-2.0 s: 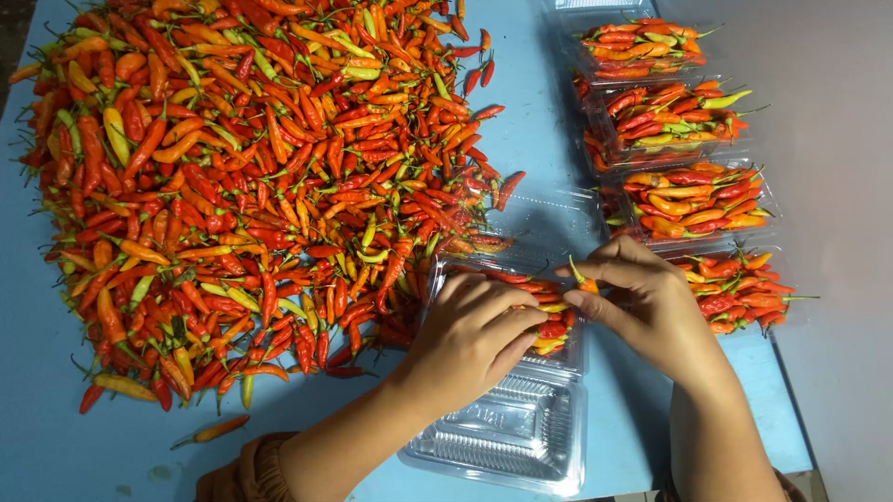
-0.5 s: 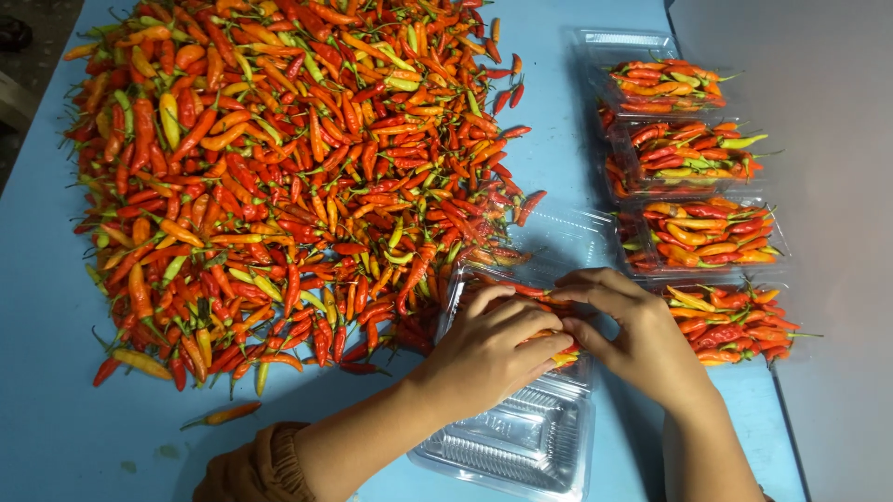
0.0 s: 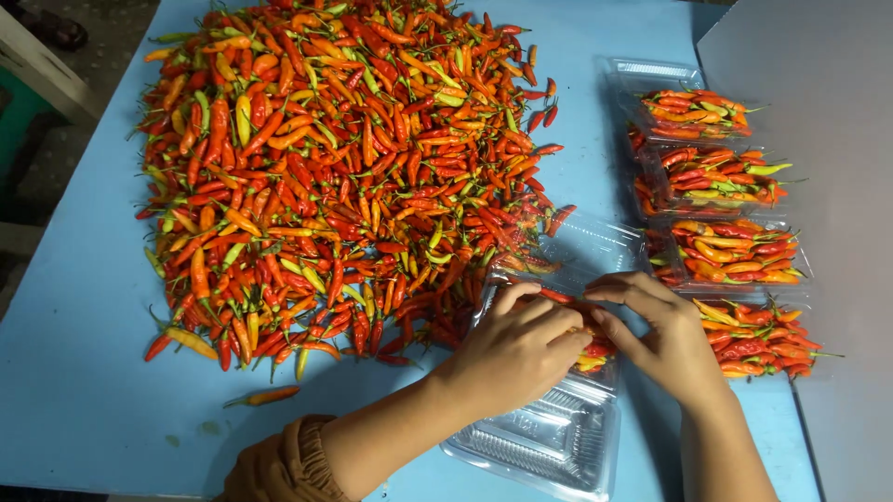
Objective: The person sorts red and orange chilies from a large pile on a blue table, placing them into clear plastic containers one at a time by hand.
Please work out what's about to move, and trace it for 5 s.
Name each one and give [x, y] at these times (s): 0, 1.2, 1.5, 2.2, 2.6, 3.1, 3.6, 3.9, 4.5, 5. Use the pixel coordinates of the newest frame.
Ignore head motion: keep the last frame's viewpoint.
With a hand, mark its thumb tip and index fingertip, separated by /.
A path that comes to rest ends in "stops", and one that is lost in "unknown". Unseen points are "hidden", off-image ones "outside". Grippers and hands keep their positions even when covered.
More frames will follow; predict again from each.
small bunch of yellow, orange and red chilies: hidden hidden hidden hidden hidden [467, 183] [475, 171] [491, 166] [425, 318] [415, 302]
left hand: [575, 338]/[585, 340] [367, 286]/[379, 220] [382, 277]/[394, 232] [381, 267]/[396, 239] [380, 265]/[399, 244] [382, 264]/[402, 246] [383, 264]/[402, 245] [392, 268]/[407, 242] [401, 269]/[449, 274] [410, 252]/[437, 261]
right hand: [599, 314]/[588, 297] [418, 279]/[411, 215] [422, 259]/[411, 220] [426, 252]/[429, 213] [432, 231]/[434, 204] [439, 222]/[443, 191] [455, 194]/[464, 173] [464, 182]/[470, 176] [404, 308]/[401, 287] [420, 303]/[406, 268]

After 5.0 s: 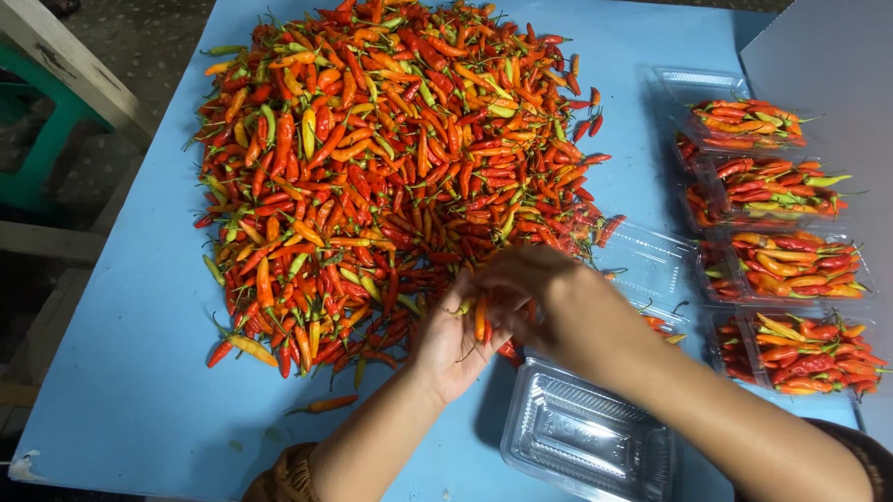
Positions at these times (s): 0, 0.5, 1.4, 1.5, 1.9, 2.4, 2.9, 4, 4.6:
small bunch of yellow, orange and red chilies: [477, 317] [452, 297] [454, 299] [453, 299] [453, 301] [455, 301] [454, 300] [465, 313] [463, 327]
slender red chili: hidden hidden hidden hidden hidden hidden hidden [492, 257] [459, 309]
small red chili: hidden [464, 312] [467, 313] [466, 312] [466, 313] [468, 313] [467, 313] [479, 324] [488, 327]
left hand: [471, 266]/[499, 276] [445, 269]/[461, 253] [449, 276]/[464, 253] [449, 279]/[465, 254] [450, 277]/[465, 252] [451, 277]/[466, 253] [448, 276]/[465, 254] [457, 277]/[478, 265] [446, 273]/[470, 273]
right hand: [497, 320]/[481, 284] [547, 243]/[547, 214] [525, 239]/[515, 214] [525, 233]/[514, 211] [531, 206]/[530, 191] [476, 208]/[498, 199] [503, 230]/[503, 205] [509, 271]/[490, 260] [466, 317]/[453, 292]

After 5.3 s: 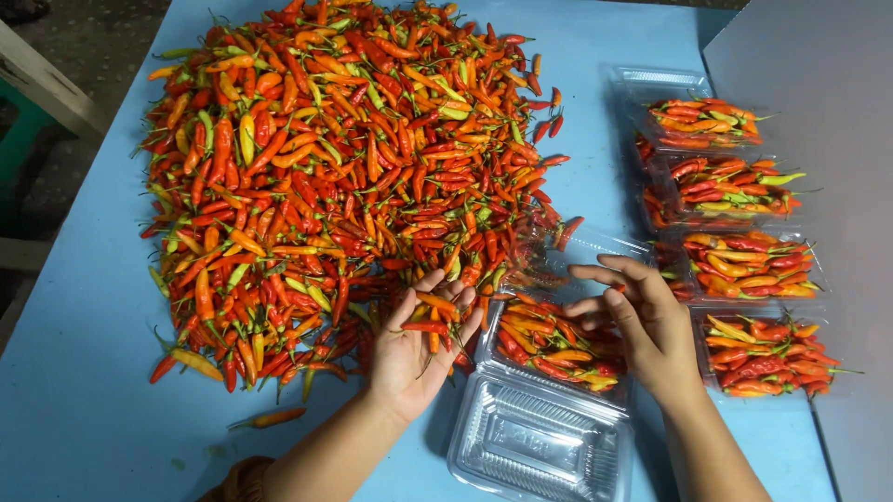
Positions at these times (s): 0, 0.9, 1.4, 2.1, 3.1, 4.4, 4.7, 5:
small bunch of yellow, orange and red chilies: [435, 330] [439, 330] [438, 331] [444, 330] [446, 333] [465, 345] [462, 342] [453, 335]
slender red chili: [426, 328] [429, 330] [429, 330] [437, 330] [441, 331] [521, 325] [539, 314] hidden
tapered orange chili: [438, 303] [442, 306] [442, 304] [446, 304] [449, 306] [482, 313] [481, 312] [471, 304]
short yellow-orange chili: hidden hidden hidden hidden hidden [495, 337] [503, 367] [502, 390]
small red chili: [446, 340] [450, 344] [450, 345] [454, 347] [456, 347] [474, 358] [471, 354] [463, 347]
left hand: [412, 291]/[440, 274] [417, 295]/[444, 278] [415, 294]/[445, 278] [413, 292]/[453, 276] [403, 287]/[456, 273] [454, 316]/[478, 294] [451, 313]/[474, 289] [439, 305]/[464, 283]
right hand: [613, 292]/[603, 265] [540, 365]/[519, 349] [518, 363]/[523, 360] [515, 353]/[496, 339] [520, 364]/[513, 357] [565, 348]/[558, 341] [578, 328]/[571, 327] [556, 353]/[555, 354]

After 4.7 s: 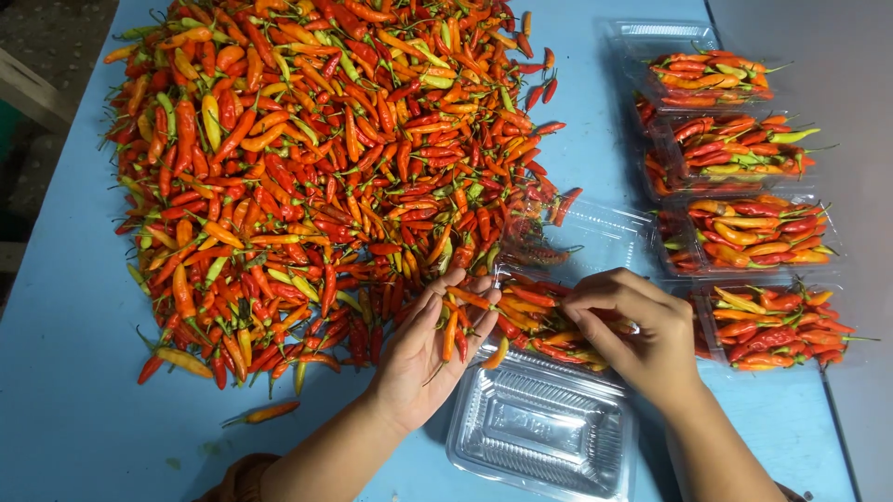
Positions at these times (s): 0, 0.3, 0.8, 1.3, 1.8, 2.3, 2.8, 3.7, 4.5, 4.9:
small bunch of yellow, orange and red chilies: [452, 330] [441, 324] [441, 325] [441, 324] [441, 325] [439, 325] [442, 326] [454, 323] [510, 312] [525, 327]
tapered orange chili: [470, 297] [459, 290] [459, 291] [457, 291] [458, 290] [458, 289] [459, 291] [471, 286] [532, 278] [555, 301]
short yellow-orange chili: [495, 356] [495, 380] [495, 380] [495, 380] [495, 380] [495, 380] hidden hidden hidden hidden
small red chili: [462, 343] [453, 336] [452, 337] [452, 338] [451, 337] [451, 337] [452, 337] [464, 334] [519, 327] [531, 351]
left hand: [438, 300]/[462, 273] [425, 293]/[451, 267] [426, 293]/[451, 269] [425, 293]/[452, 270] [424, 292]/[451, 269] [421, 290]/[452, 265] [423, 292]/[455, 264] [431, 290]/[462, 263] [513, 285]/[528, 253] [542, 326]/[554, 282]
right hand: [574, 310]/[567, 309] [552, 338]/[551, 339] [559, 335]/[563, 345] [545, 349]/[547, 351] [550, 341]/[548, 342] [506, 396]/[497, 363] [482, 390]/[477, 379] [586, 327]/[591, 323] [568, 314]/[568, 282] [570, 324]/[566, 303]

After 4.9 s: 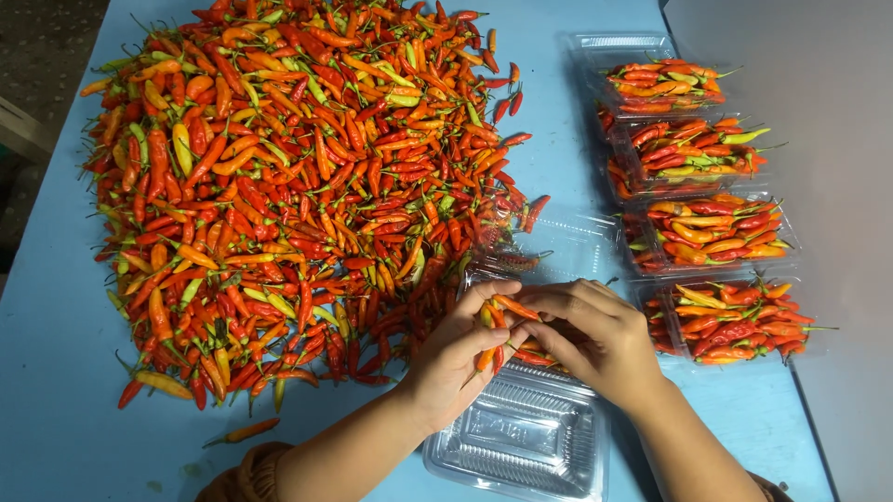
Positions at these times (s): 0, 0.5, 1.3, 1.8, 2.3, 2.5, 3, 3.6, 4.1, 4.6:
small bunch of yellow, orange and red chilies: [491, 335] [473, 317] [461, 308] [462, 308] [465, 307] [464, 304] [441, 288] [431, 287] [445, 292] [475, 305]
tapered orange chili: [518, 308] [550, 304] [561, 305] hidden hidden hidden hidden hidden hidden hidden
small red chili: [498, 357] [480, 342] [468, 333] [468, 333] [463, 328] [461, 325] [455, 320] [445, 314] [458, 322] [489, 342]
left hand: [507, 333]/[518, 290] [490, 321]/[500, 276] [474, 304]/[483, 258] [475, 305]/[484, 259] [474, 313]/[476, 264] [479, 309]/[477, 269] [457, 293]/[448, 257] [446, 287]/[436, 253] [449, 293]/[452, 255] [493, 322]/[493, 267]
right hand: [531, 329]/[527, 309] [562, 315]/[558, 299] [570, 316]/[556, 302] [554, 332]/[550, 322] [517, 367]/[496, 346] [500, 397]/[468, 371] [528, 350]/[514, 331] [519, 330]/[516, 322] [535, 310]/[516, 302] [516, 341]/[517, 312]

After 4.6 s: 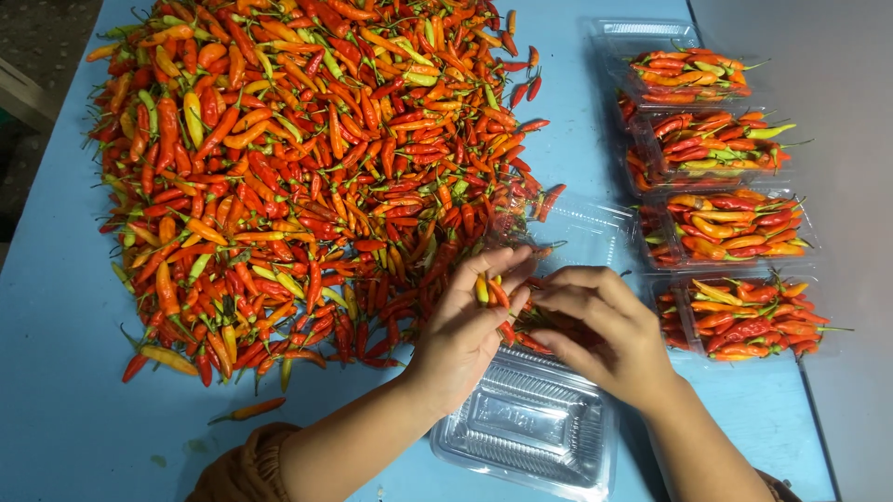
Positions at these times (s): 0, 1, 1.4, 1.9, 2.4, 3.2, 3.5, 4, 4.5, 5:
small bunch of yellow, orange and red chilies: [491, 293] [509, 308] [520, 324] [500, 296] [496, 289] [492, 281] [491, 282] [497, 290] [454, 262] [461, 262]
small red-orange chili: [500, 294] [516, 304] [536, 317] [612, 277] [586, 301] hidden hidden hidden hidden hidden
small red chili: [505, 330] [517, 344] [514, 342] [510, 339] [505, 333] [501, 332] [502, 330] [512, 332] [551, 277] hidden
left hand: [509, 310]/[512, 254] [520, 332]/[541, 270] [525, 343]/[561, 300] [515, 309]/[531, 261] [510, 306]/[521, 260] [502, 295]/[503, 242] [505, 301]/[502, 243] [508, 319]/[508, 260] [464, 277]/[454, 232] [467, 276]/[460, 234]
right hand: [534, 330]/[537, 301] [525, 324]/[527, 312] [526, 332]/[552, 317] [606, 285]/[626, 276] [586, 312]/[575, 303] [567, 301]/[571, 296] [574, 295]/[573, 291] [514, 349]/[519, 335] [559, 281]/[565, 282] [543, 297]/[533, 292]

